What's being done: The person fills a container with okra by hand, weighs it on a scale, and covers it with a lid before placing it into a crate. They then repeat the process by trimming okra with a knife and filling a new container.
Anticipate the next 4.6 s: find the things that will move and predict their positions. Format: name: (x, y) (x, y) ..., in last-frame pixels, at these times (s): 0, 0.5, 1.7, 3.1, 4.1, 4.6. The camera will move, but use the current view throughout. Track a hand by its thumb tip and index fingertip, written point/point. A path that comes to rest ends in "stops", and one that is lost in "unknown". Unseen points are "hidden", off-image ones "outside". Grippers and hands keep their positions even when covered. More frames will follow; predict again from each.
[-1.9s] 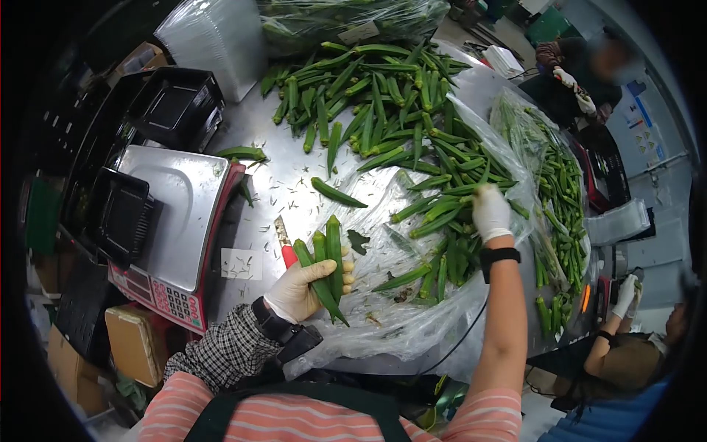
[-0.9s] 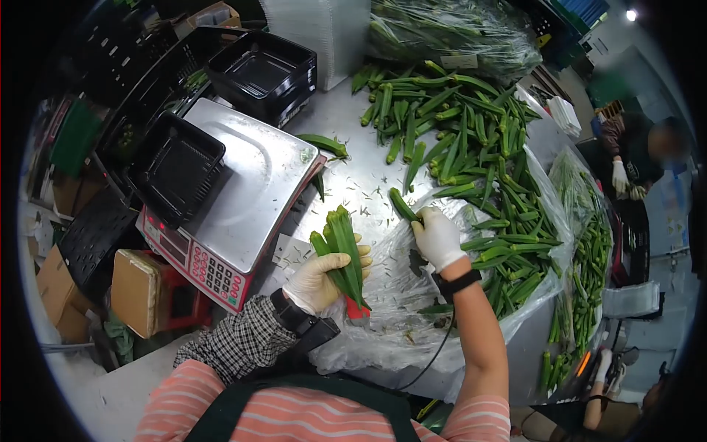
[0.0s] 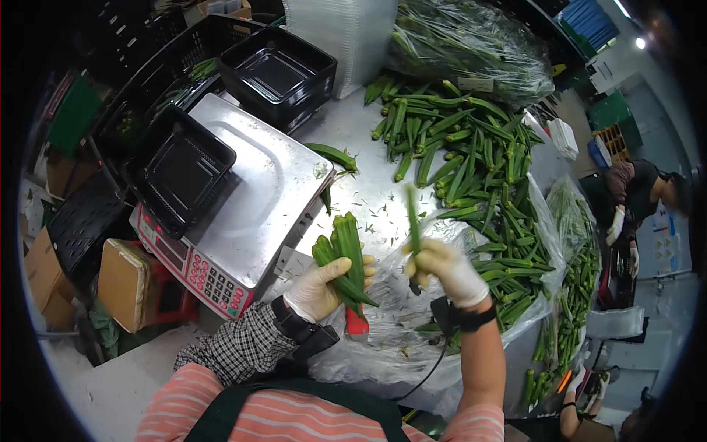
bunch of okra: (342, 260) (323, 271) (178, 165) (197, 169) stops
okra pod: hidden hidden hidden hidden (513, 307) (467, 314)
left hand: (348, 262)/(361, 247) (330, 271)/(341, 251) (119, 161)/(139, 152) (449, 307)/(451, 305) (443, 308)/(452, 299) (443, 298)/(458, 296)
right hand: (418, 255)/(404, 251) (454, 177)/(474, 179) (175, 165)/(168, 156) (471, 312)/(474, 304) (494, 309)/(504, 282) (471, 306)/(460, 297)

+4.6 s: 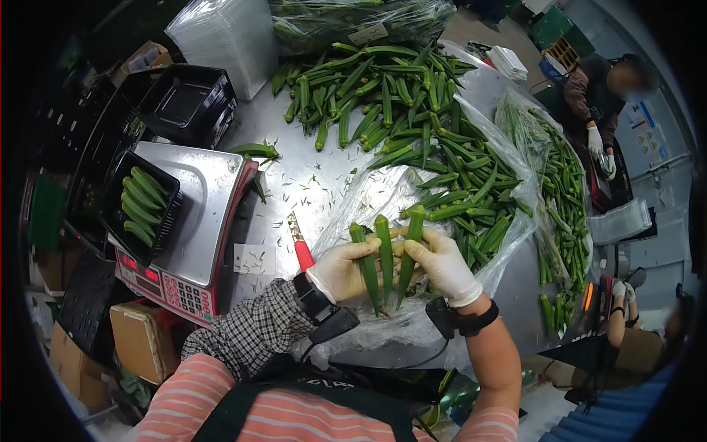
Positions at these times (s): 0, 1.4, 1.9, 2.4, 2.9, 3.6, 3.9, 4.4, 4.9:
bunch of okra: (376, 263) (378, 263) (360, 234) (308, 248) (303, 247) (131, 202) stops
okra pod: hidden hidden hidden hidden (374, 213) (113, 200) (110, 190) (97, 185) (232, 199)
left hand: (374, 239)/(399, 234) (376, 237)/(394, 238) (360, 230)/(381, 223) (305, 246)/(322, 224) (274, 267)/(306, 222) (88, 232)/(99, 218) (63, 252)/(75, 231) (53, 240)/(60, 221) (114, 225)/(111, 193)
right hand: (409, 239)/(399, 234) (409, 245)/(405, 230) (378, 284)/(369, 273) (447, 143)/(452, 127) (355, 203)/(350, 200) (118, 208)/(107, 190) (114, 201)/(109, 183) (93, 191)/(103, 174) (246, 204)/(248, 172)

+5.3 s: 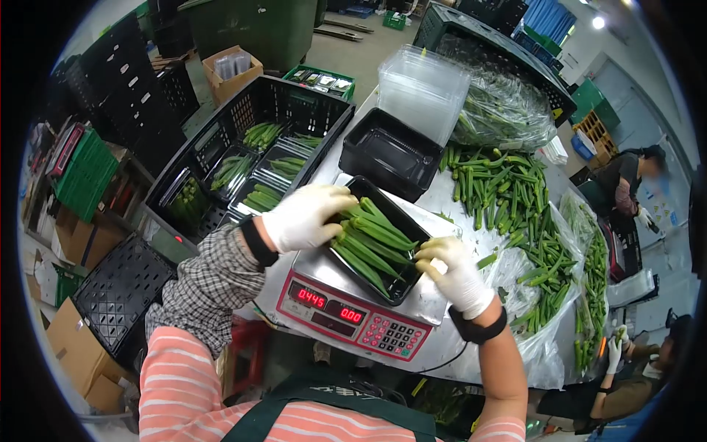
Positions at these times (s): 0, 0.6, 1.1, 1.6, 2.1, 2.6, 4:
black plastic tray: (373, 240) (379, 254) (379, 254) (379, 254) (373, 253) (374, 249) (391, 248)
clear plastic lid: hidden (423, 73) (447, 33) (391, 244) (378, 249) stops
bunch of okra: (376, 232) (376, 232) (376, 232) (376, 232) (376, 232) (376, 232) (377, 251)
left hand: (336, 229)/(355, 202) (287, 272)/(283, 246) (286, 248)/(286, 223) (336, 259)/(331, 242) (325, 261)/(316, 246) (324, 216)/(323, 227) (322, 285)/(329, 279)
right hand: (421, 266)/(423, 260) (449, 95)/(449, 97) (501, 50)/(490, 57) (439, 213)/(438, 216) (422, 212)/(425, 214) (420, 212)/(416, 213) (455, 282)/(440, 289)

